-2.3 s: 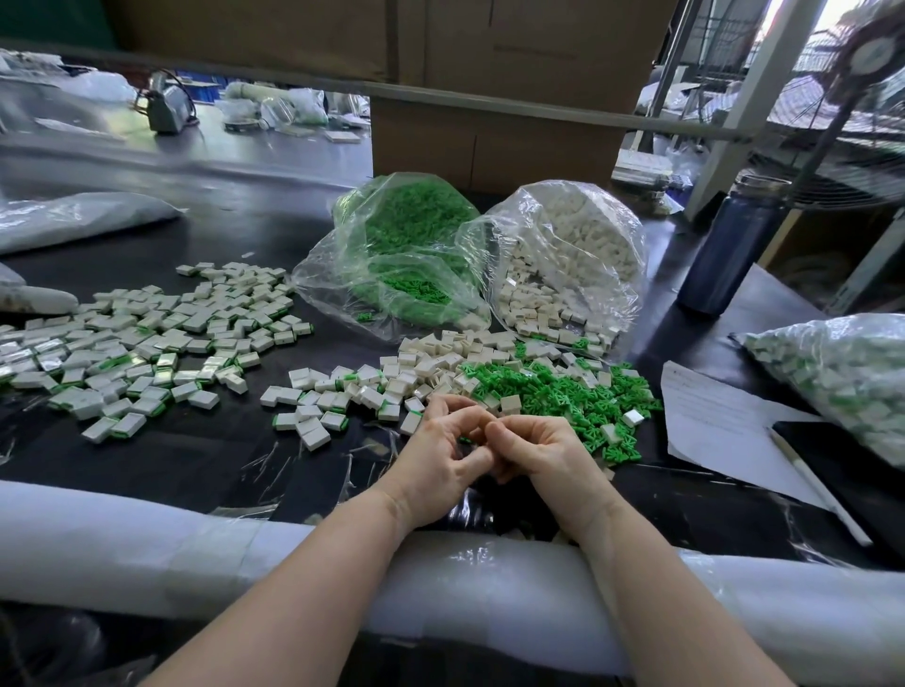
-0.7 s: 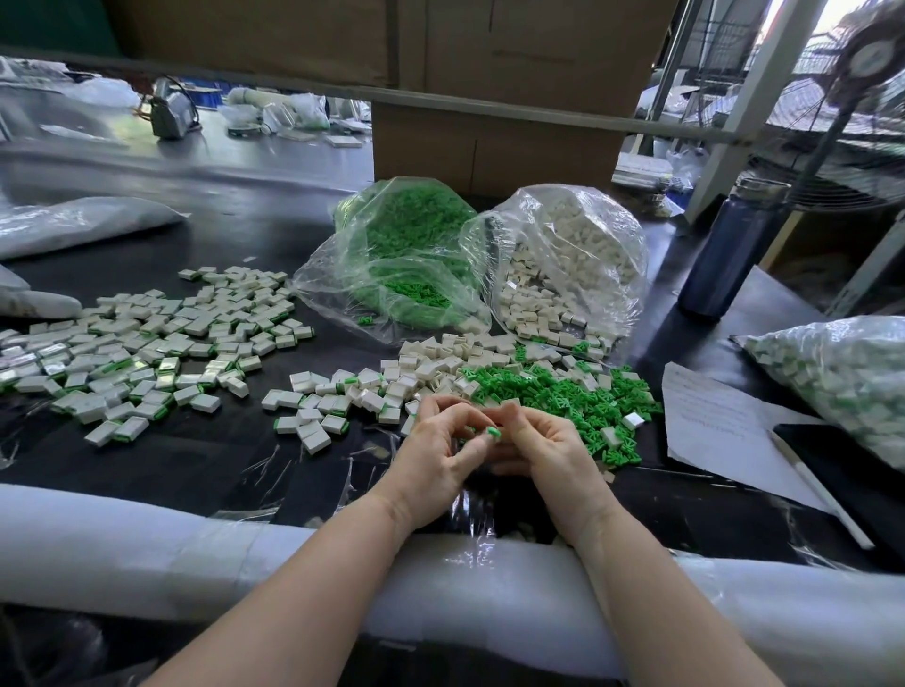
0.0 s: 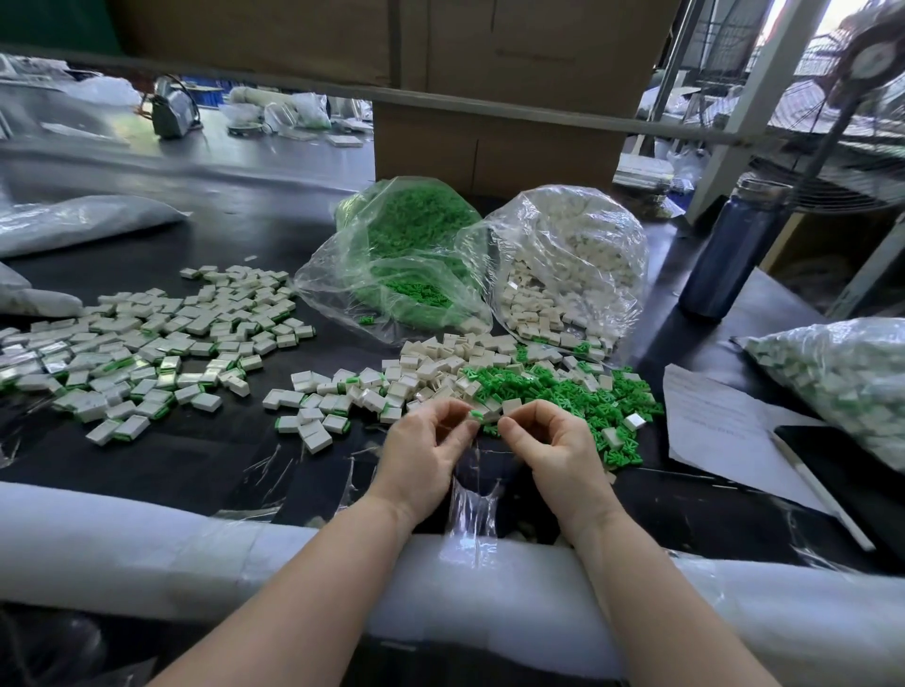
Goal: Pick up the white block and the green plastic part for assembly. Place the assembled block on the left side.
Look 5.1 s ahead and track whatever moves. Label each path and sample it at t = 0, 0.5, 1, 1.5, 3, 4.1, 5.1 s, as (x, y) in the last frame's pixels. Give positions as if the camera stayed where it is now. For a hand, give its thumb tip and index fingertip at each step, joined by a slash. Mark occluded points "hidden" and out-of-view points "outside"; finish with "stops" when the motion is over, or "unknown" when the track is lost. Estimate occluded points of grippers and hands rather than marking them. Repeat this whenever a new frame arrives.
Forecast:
white block with green insert: (474, 416) (436, 416) (399, 415) (363, 414) stops
white block: hidden hidden hidden hidden (460, 431) (473, 431) (478, 438)
left hand: (475, 419)/(479, 413) (389, 403)/(368, 375) (439, 411)/(454, 401) (457, 426)/(471, 420) (481, 432)/(486, 429) (474, 428)/(479, 423) (482, 437)/(488, 429)
right hand: (495, 423)/(495, 429) (503, 424)/(505, 434) (509, 422)/(511, 431) (523, 419)/(511, 409) (495, 428)/(502, 426) (490, 433)/(492, 430) (488, 438)/(486, 437)

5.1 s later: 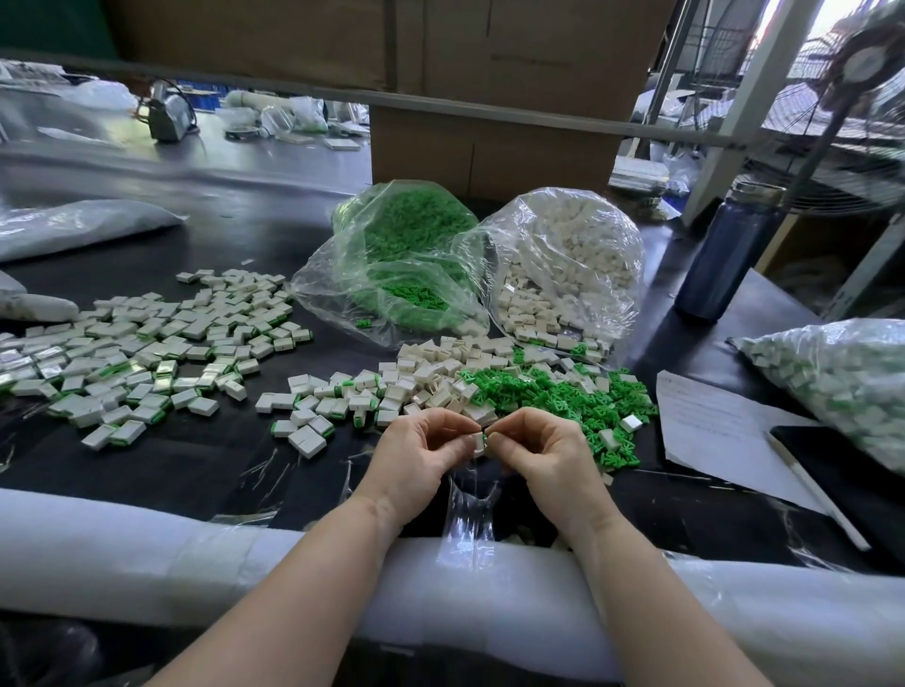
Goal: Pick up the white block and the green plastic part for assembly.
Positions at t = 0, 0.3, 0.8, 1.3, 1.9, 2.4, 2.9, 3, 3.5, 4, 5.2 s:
left hand: (480, 440)/(486, 431) (480, 446)/(492, 445) (482, 440)/(494, 438) (482, 432)/(485, 436) (487, 447)/(496, 453) (482, 445)/(496, 441) (489, 443)/(501, 434) (497, 445)/(503, 437) (496, 455)/(503, 451) stops
right hand: (485, 440)/(483, 440) (482, 449)/(490, 436) (484, 444)/(490, 437) (486, 430)/(488, 439) (482, 441)/(487, 455) (476, 440)/(486, 444) (486, 420)/(463, 436) (482, 427)/(461, 443) (478, 439)/(464, 450) stops

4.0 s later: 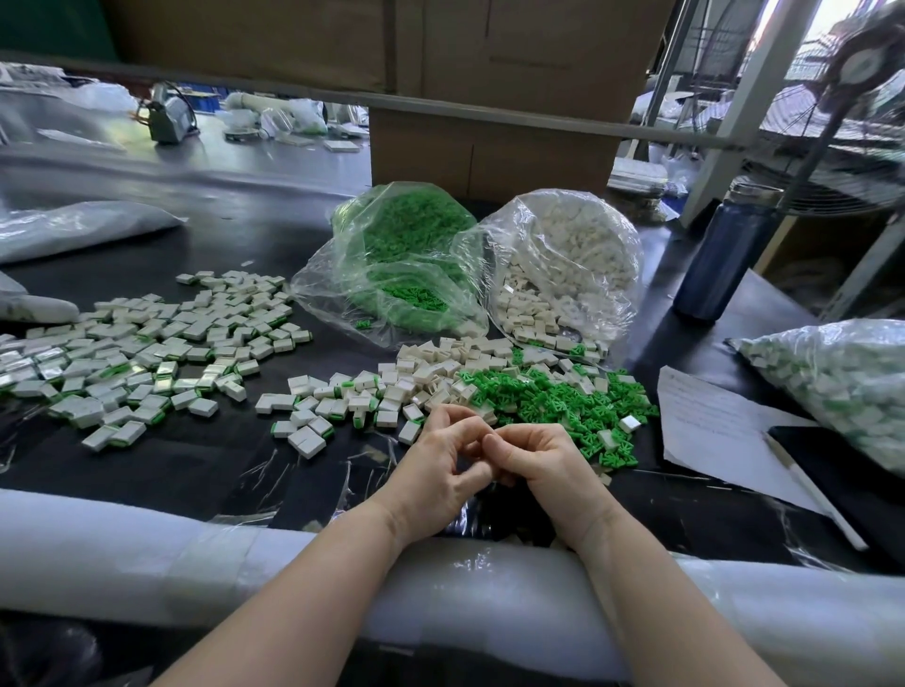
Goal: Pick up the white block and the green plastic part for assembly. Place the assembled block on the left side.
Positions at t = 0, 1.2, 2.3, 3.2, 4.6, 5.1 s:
white block: hidden hidden (432, 412) hidden (351, 420) (351, 420)
white block: (479, 449) (479, 449) (479, 449) (479, 449) (478, 431) (473, 439)
green plastic part: hidden hidden hidden hidden (484, 446) (491, 427)
left hand: (492, 460)/(503, 455) (493, 461)/(500, 456) (451, 415)/(455, 394) (421, 417)/(420, 392) (477, 435)/(478, 425) (479, 446)/(486, 427)
right hand: (478, 441)/(465, 454) (480, 440)/(467, 454) (493, 420)/(498, 432) (505, 426)/(508, 438) (480, 446)/(483, 432) (491, 430)/(493, 425)

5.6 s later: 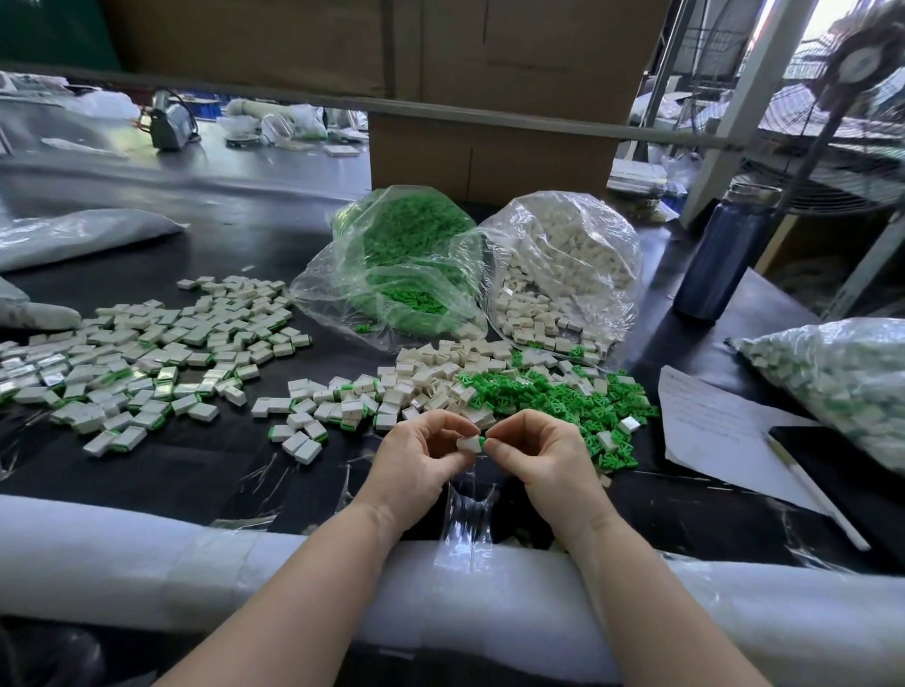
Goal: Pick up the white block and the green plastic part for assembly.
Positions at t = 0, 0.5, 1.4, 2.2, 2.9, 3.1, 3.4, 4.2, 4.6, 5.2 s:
left hand: (478, 451)/(483, 436) (479, 450)/(491, 445) (483, 449)/(489, 439) (479, 439)/(485, 447) (479, 446)/(487, 452) (481, 450)/(487, 458) (485, 442)/(494, 438) (496, 451)/(501, 444) (490, 460)/(501, 456) (488, 462)/(501, 458)
right hand: (477, 445)/(483, 443) (479, 455)/(485, 443) (484, 437)/(487, 440) (483, 443)/(484, 442) (482, 444)/(482, 449) (477, 449)/(479, 456) (479, 438)/(484, 442) (471, 434)/(458, 447) (474, 444)/(462, 452) (473, 446)/(464, 457)

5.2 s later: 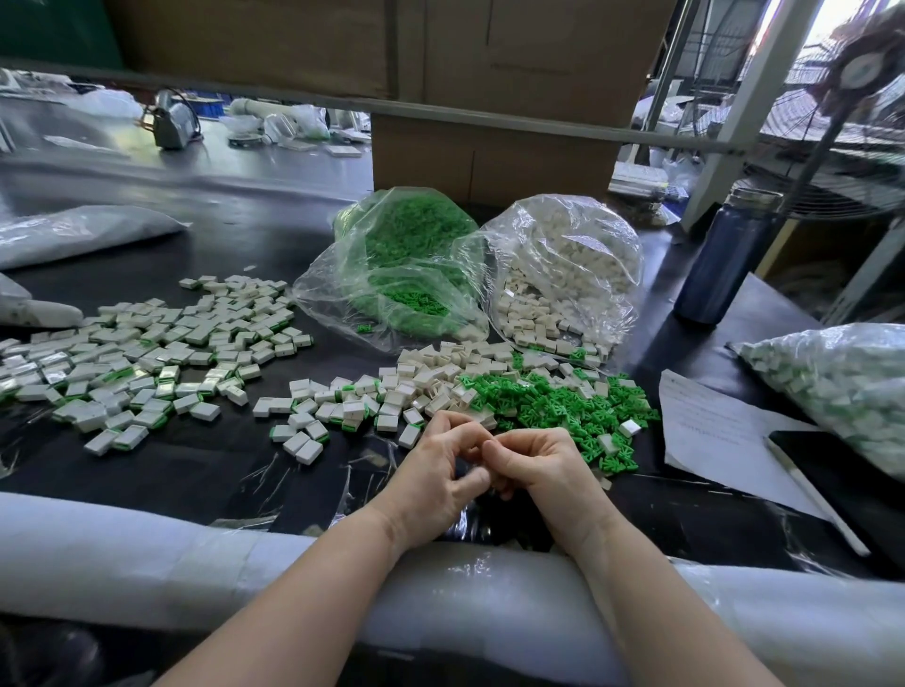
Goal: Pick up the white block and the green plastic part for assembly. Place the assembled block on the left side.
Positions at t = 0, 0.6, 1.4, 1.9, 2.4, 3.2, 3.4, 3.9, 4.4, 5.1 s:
white block: hidden hidden hidden hidden hidden hidden (479, 445) (476, 446) (426, 414) hidden
green plastic part: hidden hidden hidden hidden hidden hidden (488, 446) (482, 444) (423, 412) hidden
left hand: (489, 464)/(502, 460) (491, 464)/(503, 459) (491, 464)/(501, 457) (490, 462)/(499, 462) (487, 463)/(499, 459) (487, 462)/(498, 457) (493, 449)/(495, 446) (489, 447)/(485, 447) (431, 414)/(437, 399) (426, 421)/(406, 372)
right hand: (474, 448)/(465, 458) (474, 448)/(466, 461) (479, 448)/(465, 461) (479, 450)/(465, 459) (479, 448)/(463, 459) (479, 445)/(464, 457) (485, 425)/(464, 441) (481, 441)/(485, 447) (497, 428)/(501, 439) (511, 425)/(514, 439)

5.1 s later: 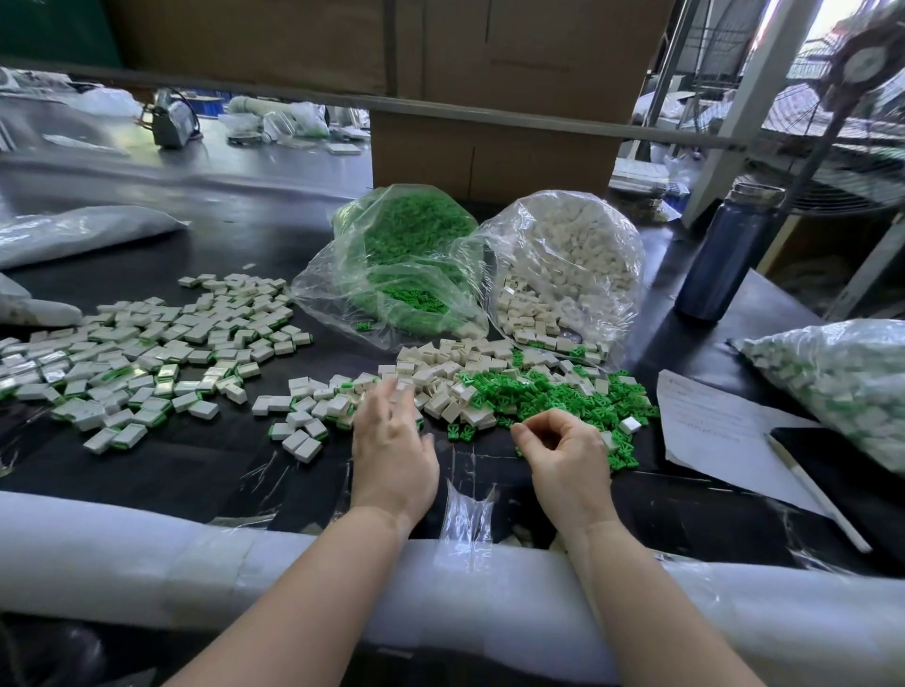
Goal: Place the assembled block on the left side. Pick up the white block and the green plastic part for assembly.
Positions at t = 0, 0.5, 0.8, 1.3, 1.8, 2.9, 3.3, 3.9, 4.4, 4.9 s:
white block: hidden hidden hidden (464, 443) (479, 449) (479, 458) (480, 463) (476, 443) (476, 442) (466, 440)
left hand: (425, 418)/(405, 370) (466, 433)/(472, 384) (474, 432)/(493, 407) (479, 440)/(483, 433) (484, 447)/(489, 426) (476, 456)/(492, 454) (482, 458)/(492, 452) (475, 440)/(481, 444) (484, 446)/(488, 436) (470, 443)/(485, 438)
right hand: (511, 423)/(513, 436) (525, 429)/(515, 418) (527, 436)/(512, 429) (523, 435)/(514, 428) (506, 429)/(504, 429) (480, 462)/(487, 450) (480, 464)/(485, 453) (481, 440)/(483, 448) (477, 440)/(485, 446) (481, 433)/(478, 432)

